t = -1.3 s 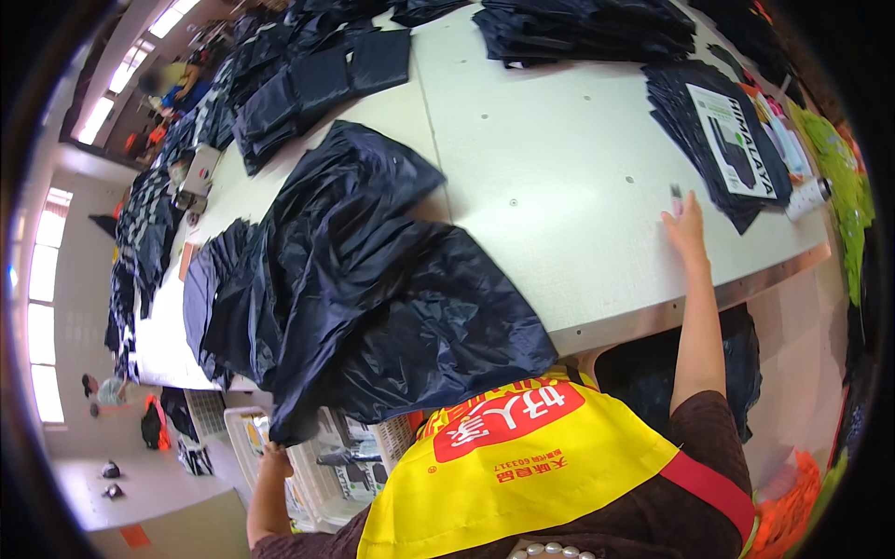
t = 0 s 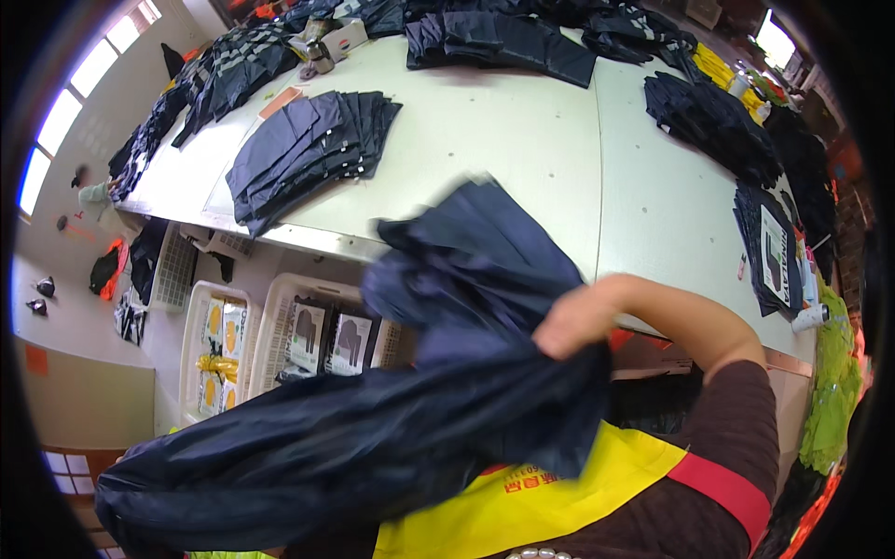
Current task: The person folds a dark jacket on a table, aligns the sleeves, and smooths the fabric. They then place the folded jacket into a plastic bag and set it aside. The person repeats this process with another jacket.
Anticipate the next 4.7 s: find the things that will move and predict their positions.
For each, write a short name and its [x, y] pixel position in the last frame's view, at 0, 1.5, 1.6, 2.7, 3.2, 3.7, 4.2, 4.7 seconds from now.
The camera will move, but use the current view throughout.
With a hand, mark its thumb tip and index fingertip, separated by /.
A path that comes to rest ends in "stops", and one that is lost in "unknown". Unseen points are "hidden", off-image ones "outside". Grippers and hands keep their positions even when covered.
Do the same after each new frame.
dark navy jacket: [406, 391] [542, 177] [542, 177] [585, 209] [565, 196] [554, 191] [554, 186] [565, 185]
left hand: [201, 449]/[187, 413] [474, 176]/[459, 159] [470, 174]/[459, 159] [389, 150]/[387, 159] [514, 203]/[511, 194] [518, 242]/[516, 246] [564, 216]/[562, 222] [574, 217]/[572, 226]
right hand: [545, 360]/[533, 353] [562, 220]/[582, 216] [562, 217]/[581, 213] [745, 275]/[734, 278] [643, 285]/[631, 275] [539, 226]/[559, 226] [592, 220]/[587, 220] [592, 216]/[599, 205]

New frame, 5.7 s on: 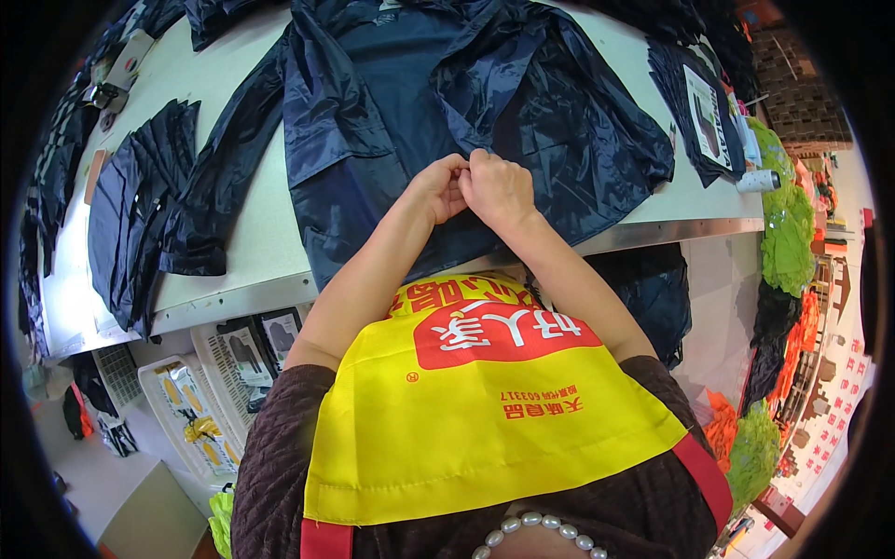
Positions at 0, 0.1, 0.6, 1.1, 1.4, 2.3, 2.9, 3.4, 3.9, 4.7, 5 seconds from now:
dark navy jacket: [441, 119] [438, 118] [439, 125] [434, 133] [432, 133] [419, 144] [407, 144] [411, 137] [428, 136] [439, 140] [437, 134]
left hand: [464, 164]/[468, 168] [463, 164]/[465, 168] [443, 139]/[454, 145] [476, 192]/[479, 203] [504, 190]/[505, 197] [418, 240]/[402, 214] [405, 234]/[408, 223] [375, 205]/[396, 195] [423, 191]/[431, 194] [447, 196]/[452, 197] [438, 199]/[444, 200]
right hand: [471, 173]/[480, 170] [475, 170]/[484, 169] [464, 200]/[476, 198] [480, 223]/[487, 220] [496, 234]/[479, 232] [487, 184]/[470, 178] [399, 189]/[395, 190] [419, 179]/[414, 176] [459, 194]/[455, 186] [458, 194]/[468, 186] [465, 208]/[452, 217]

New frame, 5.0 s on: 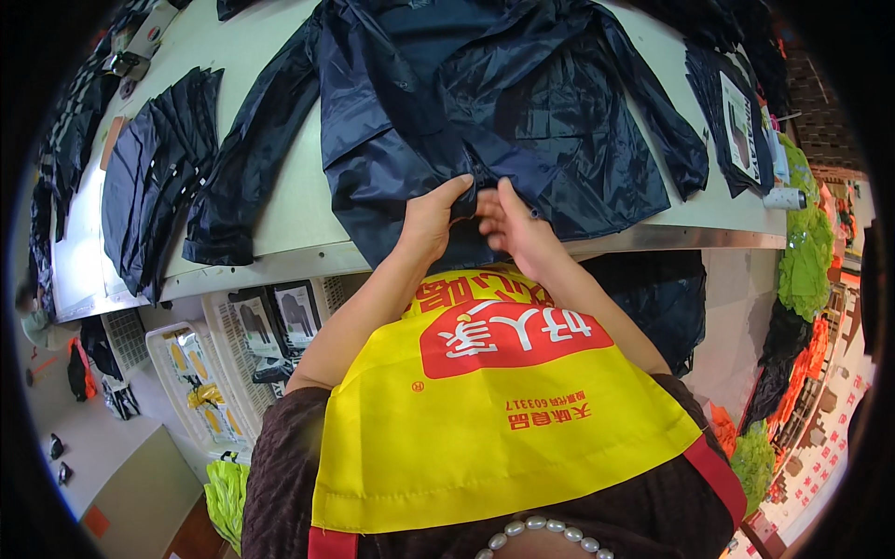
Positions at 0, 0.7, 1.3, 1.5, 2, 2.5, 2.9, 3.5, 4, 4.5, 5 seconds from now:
dark navy jacket: [468, 112] [493, 82] [403, 93] [422, 131] [428, 111] [467, 122] [454, 109] [432, 117] [475, 122] [456, 123] [463, 109]
left hand: [465, 178]/[471, 180] [467, 201]/[459, 198] [272, 131]/[259, 143] [286, 115]/[270, 122] [296, 138]/[272, 130] [279, 156]/[264, 150] [293, 154]/[273, 128] [297, 149]/[285, 128] [293, 155]/[279, 135] [261, 164]/[238, 152] [500, 96]/[500, 77]
right hand: [492, 190]/[478, 198] [467, 111]/[466, 103] [663, 241]/[654, 217] [648, 278]/[654, 268] [555, 50]/[575, 53] [676, 105]/[682, 106] [470, 119]/[455, 86] [381, 131]/[400, 130] [372, 136]/[373, 134] [606, 78]/[614, 81] [587, 75]/[580, 70]

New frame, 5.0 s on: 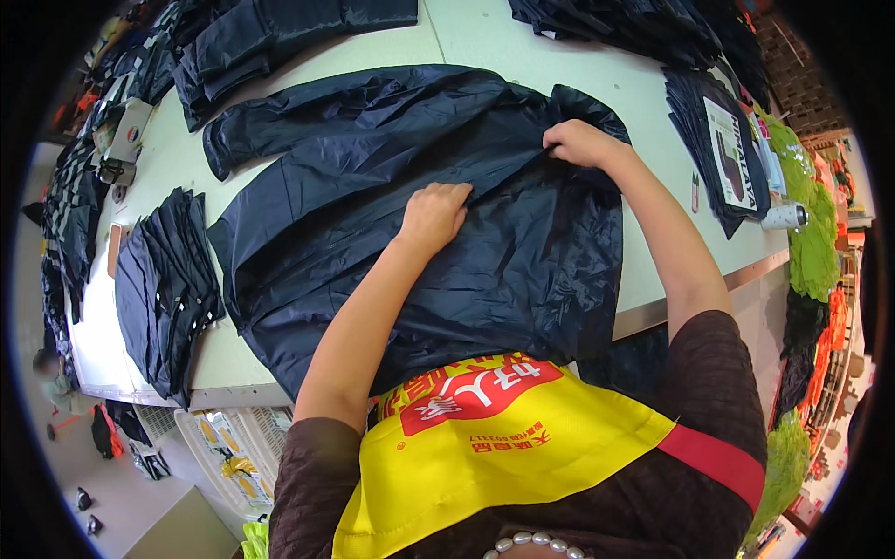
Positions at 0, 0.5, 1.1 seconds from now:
dark navy jacket: [434, 224] [434, 214] [405, 228]
left hand: [466, 207]/[463, 184] [447, 175]/[442, 173] [466, 170]/[449, 163]

